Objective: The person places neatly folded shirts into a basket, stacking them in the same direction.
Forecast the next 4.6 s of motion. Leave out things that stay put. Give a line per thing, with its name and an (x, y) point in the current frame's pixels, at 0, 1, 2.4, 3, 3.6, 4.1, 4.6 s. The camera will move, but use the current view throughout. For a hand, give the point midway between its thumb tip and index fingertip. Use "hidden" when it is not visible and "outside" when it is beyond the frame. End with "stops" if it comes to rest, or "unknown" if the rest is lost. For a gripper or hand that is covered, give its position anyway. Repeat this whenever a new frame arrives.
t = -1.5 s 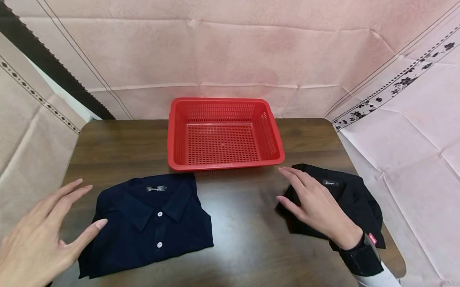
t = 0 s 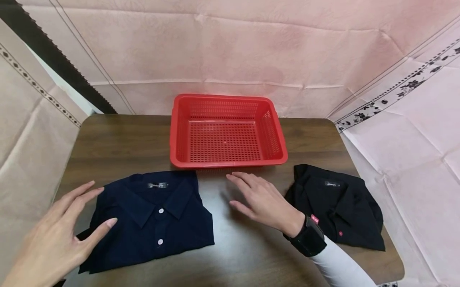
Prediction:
navy folded shirt with white buttons: (147, 222) (147, 222) (147, 222) (149, 225) (153, 230) (155, 231) (160, 228)
left hand: (107, 204) (105, 203) (92, 205) (88, 207) (100, 218) (112, 215) (117, 212)
right hand: (227, 189) (204, 195) (190, 194) (191, 194) (184, 206) (182, 207) (188, 203)

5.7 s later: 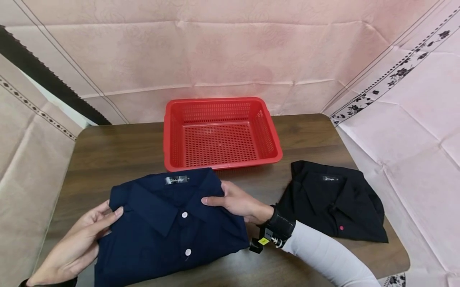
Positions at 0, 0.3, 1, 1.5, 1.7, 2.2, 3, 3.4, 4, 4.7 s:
navy folded shirt with white buttons: (170, 226) (172, 225) (191, 198) (205, 175) (209, 164) (216, 142) (219, 131) (220, 133) (220, 139) (217, 140)
right hand: (200, 198) (203, 195) (220, 172) (234, 157) (238, 149) (243, 130) (244, 120) (244, 119) (241, 127) (246, 121)

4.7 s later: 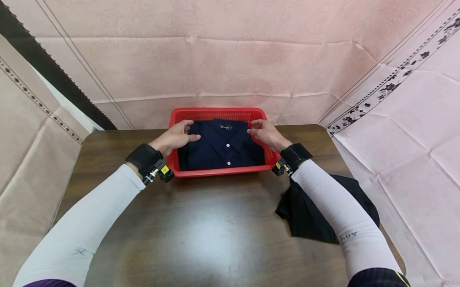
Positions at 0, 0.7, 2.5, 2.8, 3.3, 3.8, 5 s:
left hand: (195, 129) (206, 139) unknown
right hand: (248, 128) (248, 130) (301, 151) (306, 154) (316, 162) (325, 168) (347, 188)

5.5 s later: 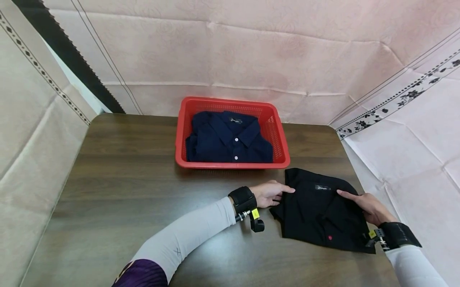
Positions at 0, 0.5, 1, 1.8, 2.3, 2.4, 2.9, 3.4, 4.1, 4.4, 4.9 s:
black folded shirt with red button: (323, 210) (314, 211) (312, 212) (325, 208) (322, 189) (320, 185) (305, 168) (287, 156) (268, 132) (254, 122) (239, 129)
left hand: (288, 189) (289, 195) (285, 196) (302, 202) (302, 183) (300, 179) (283, 162) (264, 150) (241, 124) (228, 115) (216, 120)
right hand: (345, 197) (330, 201) (328, 200) (346, 196) (344, 178) (343, 174) (328, 159) (312, 146) (292, 122) (280, 112) (264, 119)

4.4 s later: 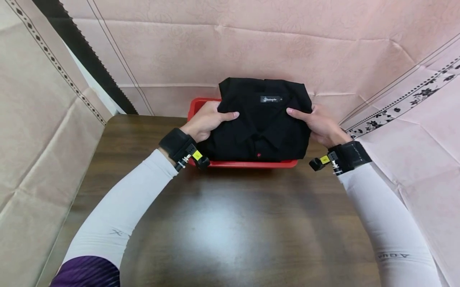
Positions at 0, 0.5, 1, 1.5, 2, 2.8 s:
black folded shirt with red button: (260, 121) (246, 128) (242, 133) stops
left hand: (235, 115) (224, 119) (210, 119) (227, 132) (227, 142) (227, 142)
right hand: (286, 112) (270, 119) (267, 125) (263, 129) (253, 144) (252, 146)

